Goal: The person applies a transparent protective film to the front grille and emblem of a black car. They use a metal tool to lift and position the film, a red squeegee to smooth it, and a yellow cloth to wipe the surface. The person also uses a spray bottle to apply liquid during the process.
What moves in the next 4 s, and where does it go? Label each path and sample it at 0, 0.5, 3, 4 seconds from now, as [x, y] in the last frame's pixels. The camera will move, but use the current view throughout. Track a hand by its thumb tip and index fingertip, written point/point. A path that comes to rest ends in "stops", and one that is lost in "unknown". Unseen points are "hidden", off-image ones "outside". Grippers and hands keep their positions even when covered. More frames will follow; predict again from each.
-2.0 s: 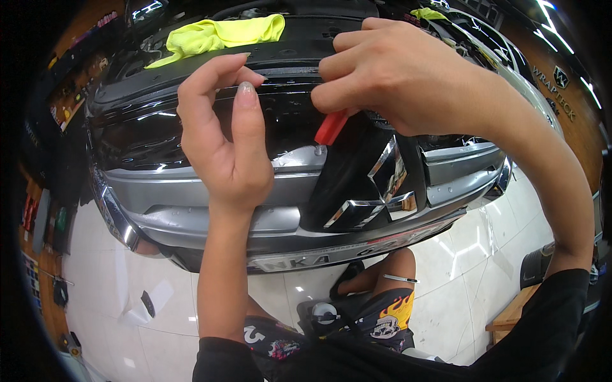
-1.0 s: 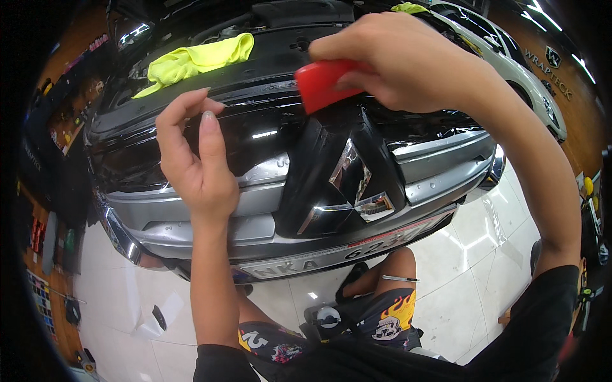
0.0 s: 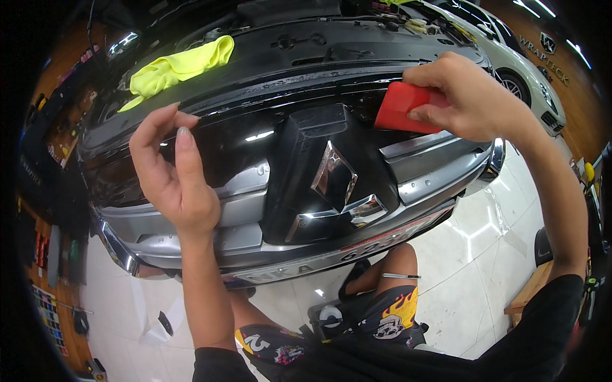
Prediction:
red squeegee: [406, 108] [405, 123] [400, 370] [400, 370]
white spray bottle with black trigger: [330, 316] [330, 316] [330, 317] [481, 240]
right hand: [416, 112]/[418, 95] [390, 125]/[388, 107] [344, 327]/[331, 313] [495, 186]/[512, 152]

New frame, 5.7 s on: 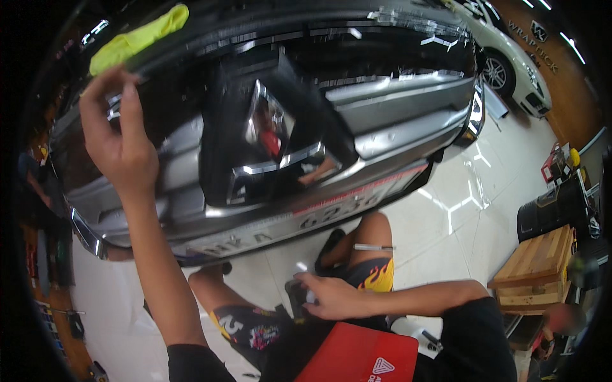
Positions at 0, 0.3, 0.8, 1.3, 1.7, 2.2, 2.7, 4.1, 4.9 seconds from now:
red squeegee: [363, 356] [347, 336] [447, 50] [348, 87] [321, 53] [285, 55] [369, 312] [390, 258] [390, 258]
left hand: [127, 87]/[120, 66] [115, 107]/[106, 84] [126, 103]/[118, 79] [125, 107]/[117, 84] [130, 102]/[123, 78] [135, 96]/[126, 71] [131, 101]/[123, 77] [103, 133]/[91, 108] [113, 121]/[102, 99]
right hand: [310, 307]/[301, 277] [393, 341]/[396, 350] [451, 65]/[447, 52] [394, 92]/[380, 67] [352, 82]/[355, 69] [319, 75]/[326, 65] [426, 320]/[448, 323] [391, 106]/[393, 60] [422, 116]/[420, 75]

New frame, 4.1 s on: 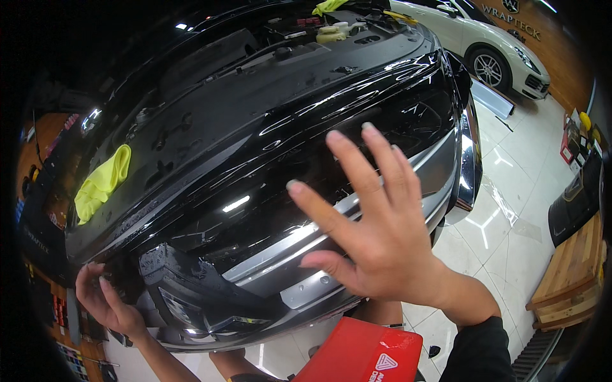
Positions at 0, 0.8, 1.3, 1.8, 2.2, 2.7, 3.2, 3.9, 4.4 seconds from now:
red squeegee: [365, 354] [365, 354] [444, 110] [276, 167] outside [379, 366] stops
yellow microfiber cloth: [102, 182] [102, 182] [102, 182] [102, 182] [102, 182] [111, 168] [114, 163] [426, 344] [388, 207]
left hand: [100, 282]/[85, 265] [103, 274]/[89, 258] [108, 269]/[94, 252] [111, 267]/[95, 251] [113, 263]/[97, 247] [96, 173]/[88, 162] [91, 149]/[86, 148] [335, 224]/[287, 220] [141, 323]/[108, 301]
right hand: [301, 259]/[302, 184] [346, 259]/[320, 220] [455, 124]/[451, 101] [290, 215]/[279, 180] outside outside [591, 244]/[563, 152] [544, 244]/[519, 224] [351, 180]/[346, 175]

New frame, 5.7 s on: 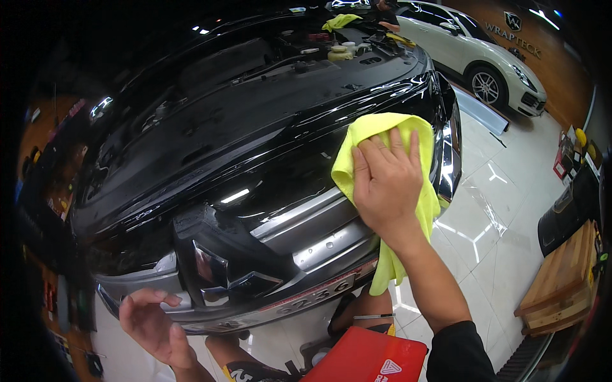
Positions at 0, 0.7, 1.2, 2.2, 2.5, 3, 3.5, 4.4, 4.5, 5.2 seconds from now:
yellow microfiber cloth: [387, 177] [377, 181] [360, 193] [385, 165] [372, 166] [408, 164] [421, 182] [406, 170] [425, 184] [392, 265]
left hand: [177, 330]/[122, 290] [183, 339]/[112, 287] [231, 338]/[152, 275] [237, 304]/[196, 282] [227, 304]/[184, 281] [227, 294]/[186, 268] [225, 291]/[185, 264] [227, 293]/[185, 265] [231, 292]/[186, 262] [228, 293]/[204, 266]
right hand: [355, 152]/[360, 150] [330, 169]/[332, 155] [284, 189]/[286, 177] [330, 191]/[339, 176] [327, 180]/[326, 152] [393, 129]/[392, 117] [429, 113]/[425, 109] [387, 139]/[384, 126] [425, 122]/[423, 118] [334, 287]/[329, 276]

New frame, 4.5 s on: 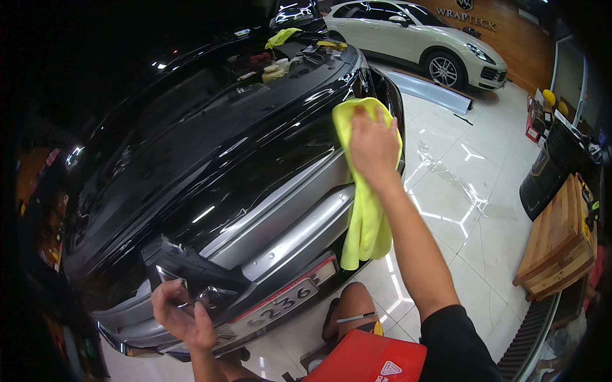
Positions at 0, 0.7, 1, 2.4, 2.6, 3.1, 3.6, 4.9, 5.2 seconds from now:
red squeegee: [371, 359] [371, 359] [371, 359] [371, 359] [371, 359] [371, 359] outside [255, 374] [254, 164]
yellow microfiber cloth: [365, 181] [331, 264] [346, 312] [328, 315] stops
left hand: [199, 309]/[156, 287] [194, 310]/[170, 287] [252, 350]/[241, 338] [182, 258]/[175, 247] [182, 262]/[175, 249] [208, 254]/[199, 245] [201, 256]/[196, 258] [206, 252]/[203, 242] [206, 254]/[202, 243]
right hand: [354, 121]/[355, 117] [281, 294]/[275, 285] [357, 284]/[356, 284] [234, 243]/[226, 231] [225, 237]/[220, 226] [281, 370]/[249, 375] [297, 380]/outside [274, 371]/[244, 370] [222, 193]/[223, 172]

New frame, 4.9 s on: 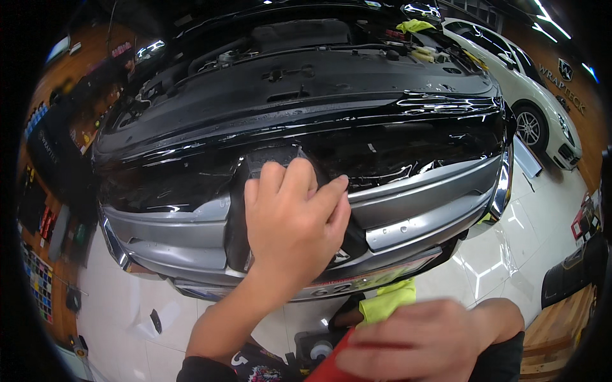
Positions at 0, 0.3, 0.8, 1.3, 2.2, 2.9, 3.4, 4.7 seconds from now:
red squeegee: [339, 361] [426, 130] [365, 171] [346, 167] [362, 171] [441, 177] [366, 361] [372, 372]
left hand: [334, 197]/[343, 183] [331, 199]/[340, 184] [331, 197]/[332, 192] [337, 191]/[329, 189] [334, 195]/[335, 181] [336, 191]/[333, 190] [327, 192]/[331, 182] [332, 162]/[303, 136]
right hand: [387, 361]/[355, 358] [404, 141]/[405, 121] [371, 176]/[350, 159] [363, 178]/[357, 168] [381, 181]/[376, 173] [456, 186]/[450, 175] [399, 353]/[388, 356] [443, 209]/[447, 210]

